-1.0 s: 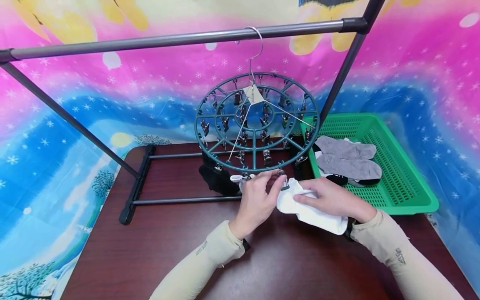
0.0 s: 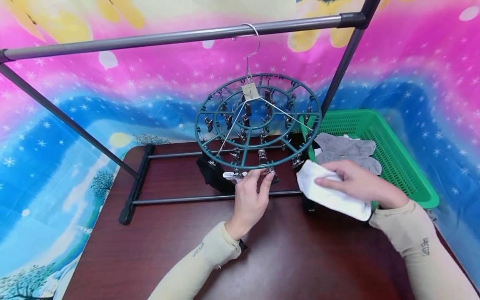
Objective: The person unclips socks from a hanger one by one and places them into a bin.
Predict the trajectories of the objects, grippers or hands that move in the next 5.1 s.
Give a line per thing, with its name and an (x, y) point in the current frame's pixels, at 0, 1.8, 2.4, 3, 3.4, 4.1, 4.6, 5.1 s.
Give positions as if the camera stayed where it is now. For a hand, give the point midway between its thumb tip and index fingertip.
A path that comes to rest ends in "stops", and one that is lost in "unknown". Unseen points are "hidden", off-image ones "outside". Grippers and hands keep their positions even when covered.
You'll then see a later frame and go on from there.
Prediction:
white sock: (333, 192) hidden (328, 152) (329, 156) stops
left hand: (275, 173) (271, 173) (271, 174) (271, 174) (273, 176) (241, 172) (218, 151) (224, 156)

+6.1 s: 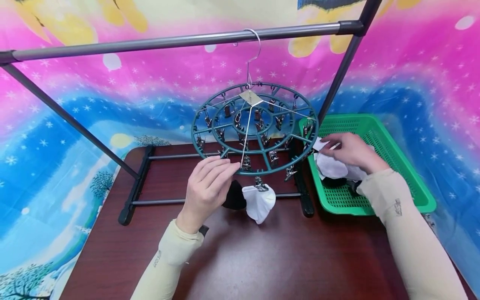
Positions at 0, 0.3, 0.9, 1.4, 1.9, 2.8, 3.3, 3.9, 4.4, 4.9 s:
white sock: (259, 203) (259, 203) (271, 207) (303, 201) (306, 202) (303, 199) (304, 198) (331, 180) (354, 149) (354, 144)
left hand: (239, 169) (245, 173) (252, 178) (253, 181) (276, 192) (284, 181) (281, 179) (275, 178) stops
right hand: (322, 147) (298, 186) (279, 197) (293, 189) (298, 192) (301, 191) (304, 189) (328, 170) (357, 132) (359, 126)

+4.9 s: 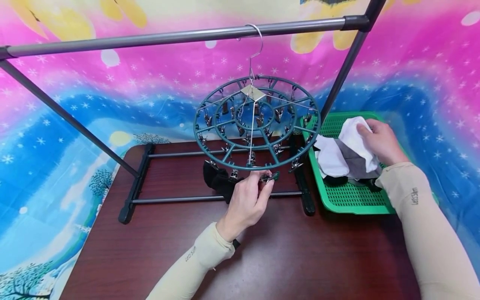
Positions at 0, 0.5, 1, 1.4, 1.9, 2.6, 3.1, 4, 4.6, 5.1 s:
white sock: (357, 143) (353, 148) (354, 151) (356, 154) (357, 154) (357, 157) (357, 157) (365, 157) stops
black sock: (227, 187) (227, 187) (227, 187) (227, 187) (227, 187) (227, 187) (227, 187) (227, 187) (227, 187) (286, 197)
left hand: (274, 178) (273, 178) (273, 178) (273, 177) (273, 177) (275, 179) (269, 183) (210, 149) (234, 163) (244, 170)
right hand: (361, 124) (360, 126) (363, 130) (364, 136) (364, 139) (359, 146) (361, 145) (330, 154) (286, 186) (281, 191)

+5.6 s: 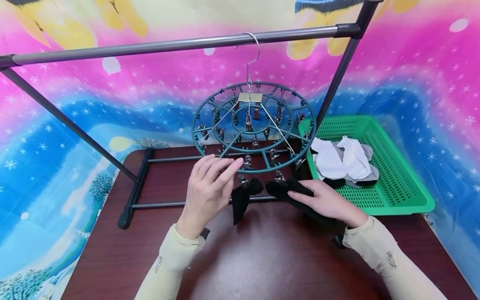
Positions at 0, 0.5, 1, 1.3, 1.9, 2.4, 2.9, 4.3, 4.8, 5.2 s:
black sock: (298, 201) (301, 205) (301, 207) (301, 206) (300, 206) (302, 208) (326, 190) (335, 146) stops
left hand: (239, 168) (275, 198) (286, 178) (288, 180) (287, 183) (283, 181) (278, 180) (274, 181) stops
right hand: (292, 195) (290, 201) (290, 204) (291, 204) (290, 205) (294, 209) (323, 188) (337, 140) (347, 133) (347, 134)

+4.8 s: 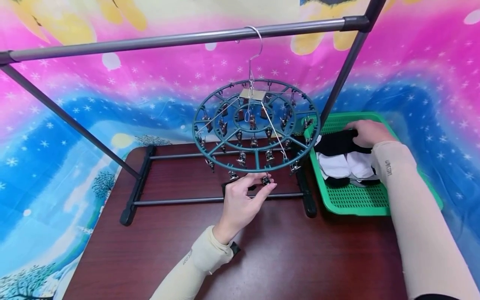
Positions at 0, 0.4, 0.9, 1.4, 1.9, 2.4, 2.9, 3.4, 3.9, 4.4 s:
black sock: (225, 191) (225, 191) (225, 191) (225, 191) (225, 191) (225, 191) (225, 191) (225, 191) (225, 191) (272, 210)
left hand: (275, 181) (274, 181) (274, 182) (274, 184) (270, 183) (217, 157) (212, 147) (221, 154) (240, 164) (250, 166)
right hand: (353, 132) (353, 133) (354, 136) (354, 139) (354, 139) (356, 122) (333, 130) (310, 168) (276, 190) (265, 201)

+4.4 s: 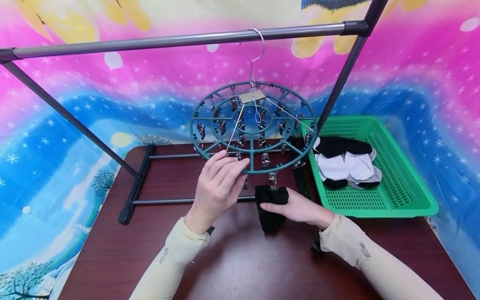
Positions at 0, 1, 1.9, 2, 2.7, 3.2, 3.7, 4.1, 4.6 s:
black sock: (271, 208) (313, 209) (314, 206) (313, 206) (312, 207) (331, 195) (350, 169) (345, 167) (346, 166)
left hand: (250, 167) (251, 181) (296, 174) (294, 174) (291, 179) (281, 175) (278, 176) (277, 176) (273, 175)
right hand: (263, 202) (297, 200) (295, 193) (296, 193) (297, 200) (327, 198) (344, 167) (337, 165) (343, 159)

